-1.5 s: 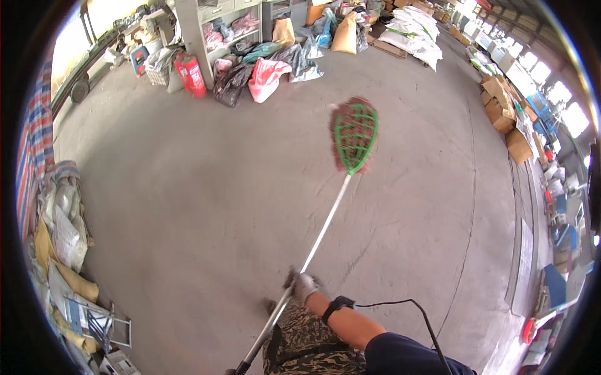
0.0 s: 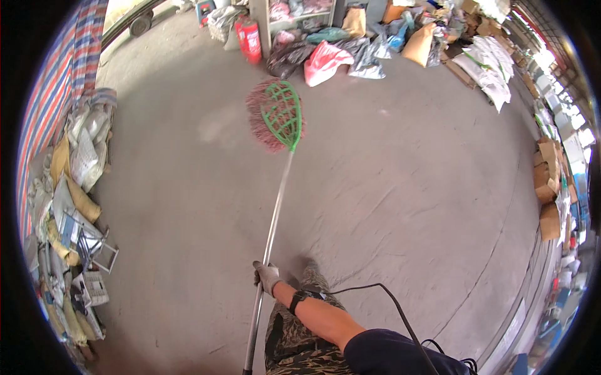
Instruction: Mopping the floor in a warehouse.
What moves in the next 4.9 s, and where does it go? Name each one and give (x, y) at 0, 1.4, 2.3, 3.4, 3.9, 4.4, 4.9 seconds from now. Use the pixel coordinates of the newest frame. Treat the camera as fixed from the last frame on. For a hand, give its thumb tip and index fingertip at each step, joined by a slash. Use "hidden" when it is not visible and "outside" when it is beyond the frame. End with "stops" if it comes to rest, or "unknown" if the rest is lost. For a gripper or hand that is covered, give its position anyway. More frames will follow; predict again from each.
long-handled mop with green frame and red strands: (292, 150) (425, 164) (345, 111) (412, 95) (336, 113) (409, 80) (459, 97)
left hand: outside (316, 278)/(312, 273) (297, 347)/(288, 347) (386, 184)/(376, 186) (387, 268)/(376, 265) (383, 189)/(377, 183) (387, 139)/(387, 135)
right hand: (257, 262)/(262, 267) (365, 223)/(363, 228) (315, 200)/(316, 207) (387, 146)/(386, 150) (336, 207)/(339, 215) (385, 143)/(386, 149) (422, 117)/(423, 120)

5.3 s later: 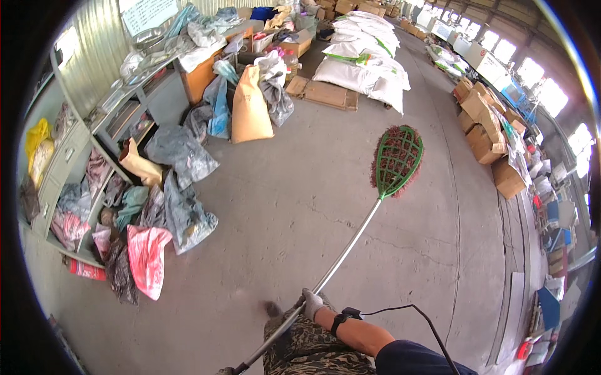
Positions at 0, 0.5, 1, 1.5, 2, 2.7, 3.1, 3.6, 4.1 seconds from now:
long-handled mop with green frame and red strands: (382, 196) (359, 162) (328, 140) (281, 254) (287, 288) (343, 279) (260, 364) outside outside
left hand: (237, 374)/(235, 372) (309, 327)/(303, 329) (363, 265)/(354, 273) (442, 350)/(439, 355) outside outside outside outside unknown
right hand: (306, 289)/(305, 295) (335, 240)/(337, 243) (332, 203)/(335, 205) (349, 315)/(356, 318) (371, 352)/(376, 351) (348, 320)/(352, 324) outside outside outside

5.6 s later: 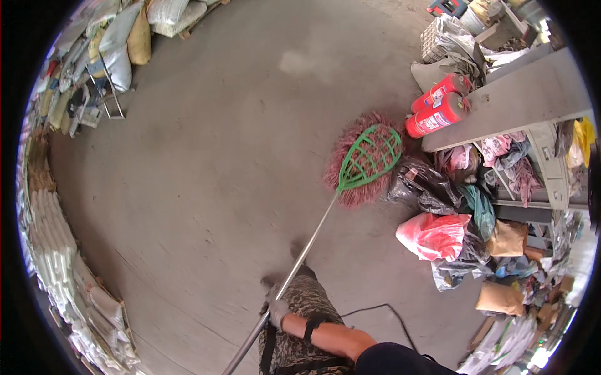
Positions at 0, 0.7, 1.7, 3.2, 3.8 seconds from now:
long-handled mop with green frame and red strands: (339, 190) (340, 125) (262, 285) (420, 155) (363, 249)
left hand: outside (278, 369)/(272, 367) (429, 369)/(431, 372) (442, 316)/(436, 318) (463, 354)/(462, 355)
right hand: (269, 297)/(267, 301) (305, 234)/(305, 245) (355, 326)/(361, 329) (411, 202)/(417, 207) (407, 299)/(413, 299)

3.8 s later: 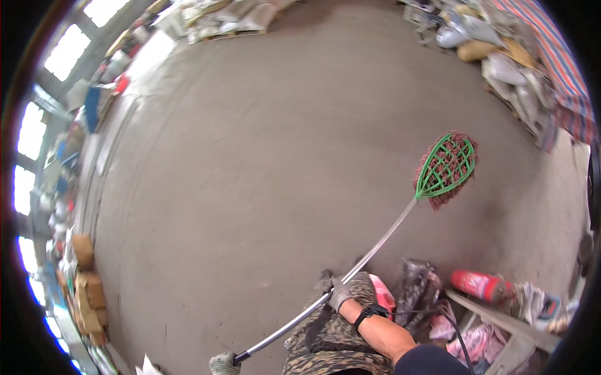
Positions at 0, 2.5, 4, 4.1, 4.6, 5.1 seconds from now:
long-handled mop with green frame and red strands: (417, 197) (428, 131) (410, 72) (415, 79) (489, 118) (495, 104)
left hand: (240, 361)/(238, 361) (330, 289)/(323, 291) (384, 160)/(375, 164) (398, 152)/(393, 160) (424, 99)/(421, 100) (399, 89)/(399, 87)
right hand: (333, 276)/(334, 282) (385, 184)/(384, 189) (381, 114)/(382, 119) (390, 116)/(391, 120) (456, 141)/(456, 143) (451, 127)/(453, 128)

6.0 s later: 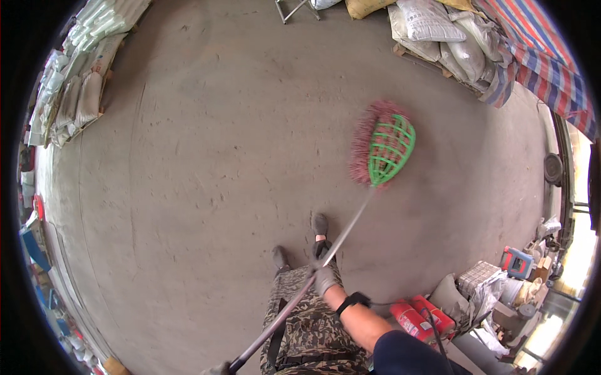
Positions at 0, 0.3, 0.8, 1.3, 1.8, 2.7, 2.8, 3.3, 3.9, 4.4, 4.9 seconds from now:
long-handled mop with green frame and red strands: (374, 185) (392, 166) (247, 106) (328, 86) (443, 119) (354, 18) (360, 21) (404, 79) (443, 92) (398, 65) (438, 73)
left hand: (233, 370)/(232, 367) (223, 354)/(222, 354) (228, 371)/(225, 373) (226, 339)/(217, 342) (253, 218)/(250, 215) (186, 141)/(177, 145) (199, 126)/(186, 130) (146, 121)/(138, 124) (266, 56)/(264, 57) (137, 58)/(134, 58) outside
right hand: (317, 262)/(317, 268) (320, 245)/(321, 249) (228, 225)/(232, 230) (274, 182)/(273, 187) (377, 166)/(378, 171) (283, 71)/(282, 76) (292, 67)/(291, 73) (322, 88)/(318, 93) (373, 108)/(370, 109) (292, 62)/(287, 65) (365, 53)/(359, 54)

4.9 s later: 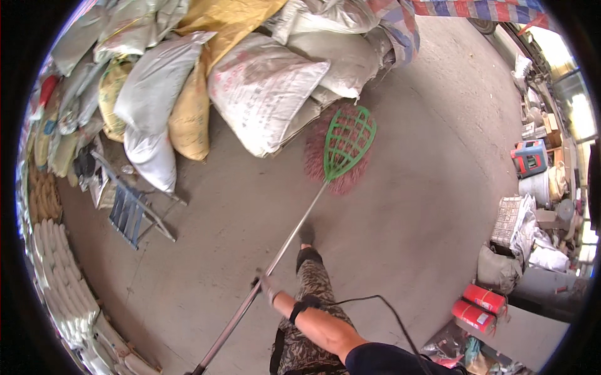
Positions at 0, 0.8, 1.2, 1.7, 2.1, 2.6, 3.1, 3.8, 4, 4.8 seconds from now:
long-handled mop with green frame and red strands: (328, 180) (355, 131) (259, 201) (358, 101) (393, 74) (295, 197) (396, 124) (381, 186) (346, 231) (402, 158)
left hand: outside (164, 324)/(162, 316) (90, 348)/(89, 347) (189, 257)/(183, 253) (191, 228)/(190, 223) (61, 280)/(63, 279) (219, 243)/(212, 242) (101, 216)/(101, 203) (79, 201)/(76, 196) (188, 230)/(186, 225)
right hand: (256, 272)/(255, 280) (268, 214)/(263, 223) (159, 276)/(160, 284) (292, 156)/(286, 164) (326, 124)/(318, 129) (174, 237)/(171, 243) (325, 168)/(319, 174) (252, 195)/(247, 199) (224, 209)/(219, 210) (328, 183)/(323, 188)

